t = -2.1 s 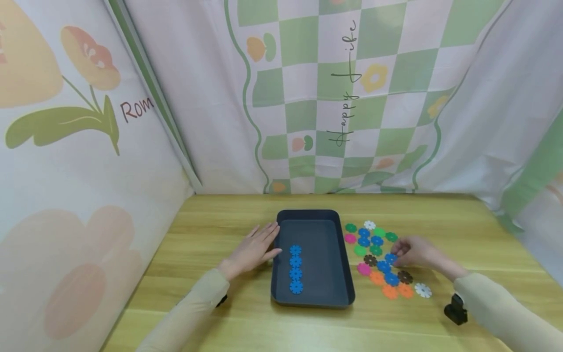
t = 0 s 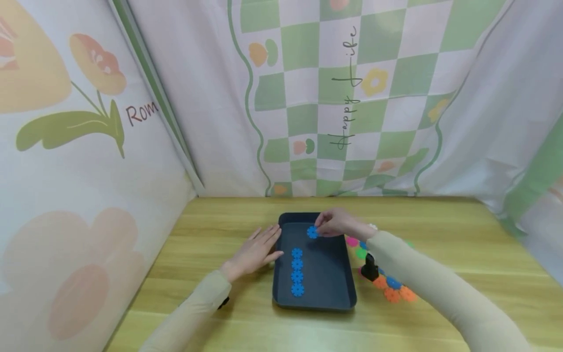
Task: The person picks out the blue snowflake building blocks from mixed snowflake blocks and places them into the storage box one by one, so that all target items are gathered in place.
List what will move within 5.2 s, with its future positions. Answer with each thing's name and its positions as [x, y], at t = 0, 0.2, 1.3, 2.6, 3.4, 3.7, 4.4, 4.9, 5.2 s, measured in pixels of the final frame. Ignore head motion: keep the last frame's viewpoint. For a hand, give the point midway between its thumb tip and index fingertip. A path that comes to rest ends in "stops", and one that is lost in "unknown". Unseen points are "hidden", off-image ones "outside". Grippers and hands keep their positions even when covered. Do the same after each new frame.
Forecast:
blue snowflake block: [313, 233] [307, 233] [297, 241] stops
right hand: [328, 230] [322, 230] [313, 238] [315, 235] [351, 237] [369, 242] [404, 259] [400, 266] [400, 269]

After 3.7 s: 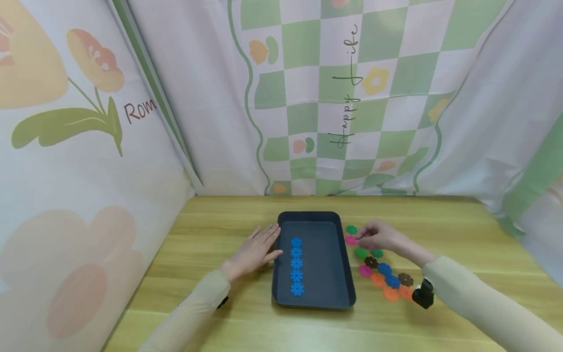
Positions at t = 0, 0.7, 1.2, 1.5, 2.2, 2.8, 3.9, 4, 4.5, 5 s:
blue snowflake block: [384, 269] [384, 269] [384, 269] [384, 268] [384, 268] [383, 268] [368, 255] [364, 254] [342, 256] [323, 267]
right hand: [368, 242] [404, 258] [399, 266] [399, 268] [401, 269] [396, 269] [381, 251] [378, 250] [356, 252] [336, 263]

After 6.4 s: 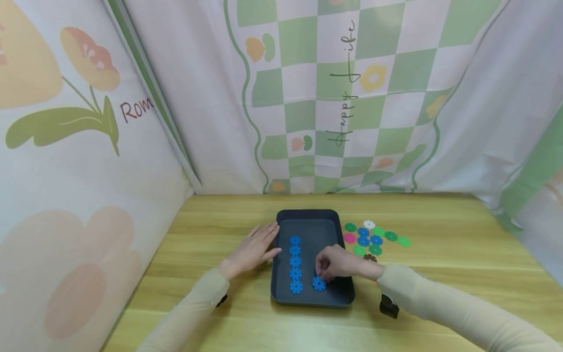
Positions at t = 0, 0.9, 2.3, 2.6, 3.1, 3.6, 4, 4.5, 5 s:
blue snowflake block: [392, 279] [392, 279] [392, 279] [391, 279] [390, 279] [391, 279] [387, 273] [364, 258] [338, 253]
right hand: [332, 276] [345, 262] [404, 276] [405, 279] [404, 280] [406, 277] [400, 270] [378, 256] [353, 248]

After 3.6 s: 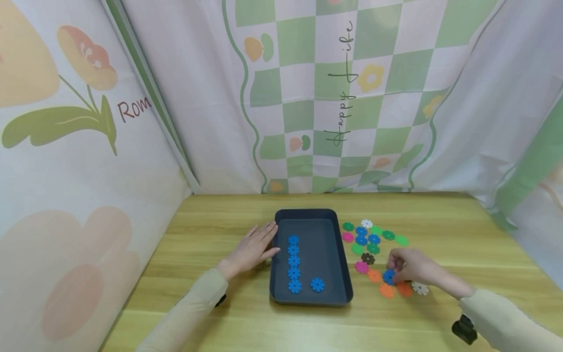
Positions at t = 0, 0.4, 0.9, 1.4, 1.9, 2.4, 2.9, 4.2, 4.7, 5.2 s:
blue snowflake block: [389, 278] [385, 272] [362, 257] [336, 252] [319, 262] [314, 269] [314, 270] stops
right hand: [403, 275] [397, 268] [376, 255] [351, 247] [333, 256] [329, 263] [329, 264] [340, 246] [369, 235] [387, 236]

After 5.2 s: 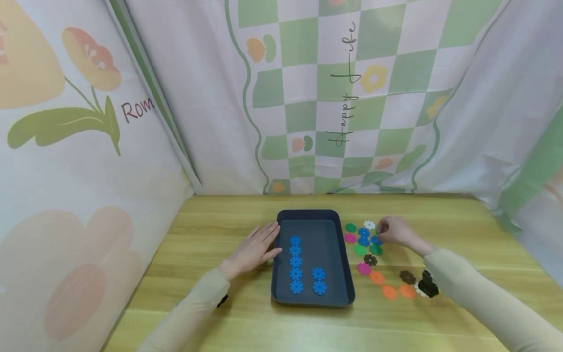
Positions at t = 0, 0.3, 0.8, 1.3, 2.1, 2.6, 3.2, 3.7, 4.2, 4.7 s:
blue snowflake block: [376, 241] [376, 240] [375, 240] [375, 239] [376, 241] [369, 236] [342, 238] [327, 248] [320, 257] [321, 260]
right hand: [390, 237] [391, 240] [390, 244] [390, 245] [393, 241] [385, 235] [358, 235] [341, 243] [335, 252] [335, 255]

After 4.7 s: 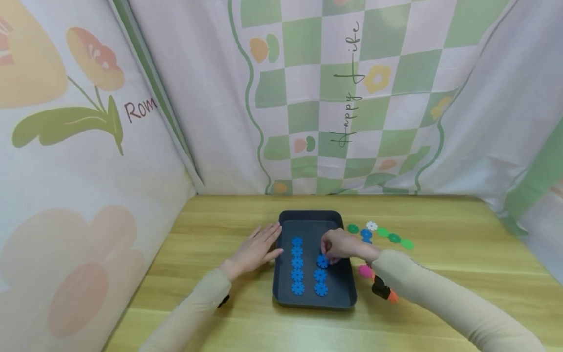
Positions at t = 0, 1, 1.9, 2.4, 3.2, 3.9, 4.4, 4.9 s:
right hand: [337, 256] [334, 256] [362, 231] [381, 231] [379, 235] [379, 237] [380, 234] [376, 229]

